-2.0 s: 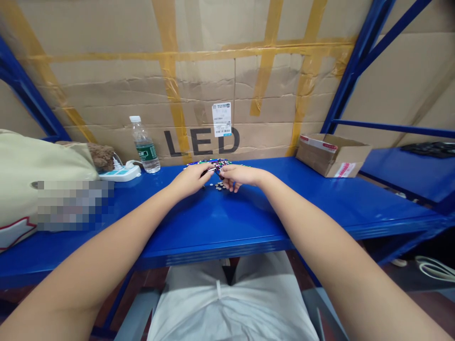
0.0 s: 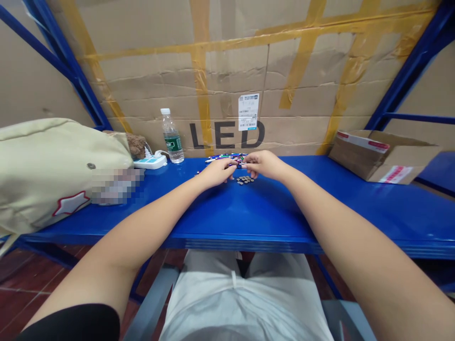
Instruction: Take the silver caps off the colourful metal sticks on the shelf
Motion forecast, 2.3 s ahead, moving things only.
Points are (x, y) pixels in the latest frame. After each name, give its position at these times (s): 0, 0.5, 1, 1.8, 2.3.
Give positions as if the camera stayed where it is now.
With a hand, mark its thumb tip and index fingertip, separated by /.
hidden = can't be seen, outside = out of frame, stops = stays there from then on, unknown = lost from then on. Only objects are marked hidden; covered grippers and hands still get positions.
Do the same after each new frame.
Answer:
colourful metal stick: (239, 165) (238, 164) (238, 165) (237, 157) (208, 172)
small silver cap: hidden hidden hidden (243, 155) (248, 145)
left hand: (237, 166)/(241, 166) (236, 166)/(236, 172) (236, 164)/(237, 172) (238, 159)/(238, 165) (211, 167)/(212, 170)
right hand: (240, 169)/(242, 167) (239, 169)/(243, 169) (241, 166)/(250, 170) (241, 151)/(247, 159) (248, 144)/(254, 154)

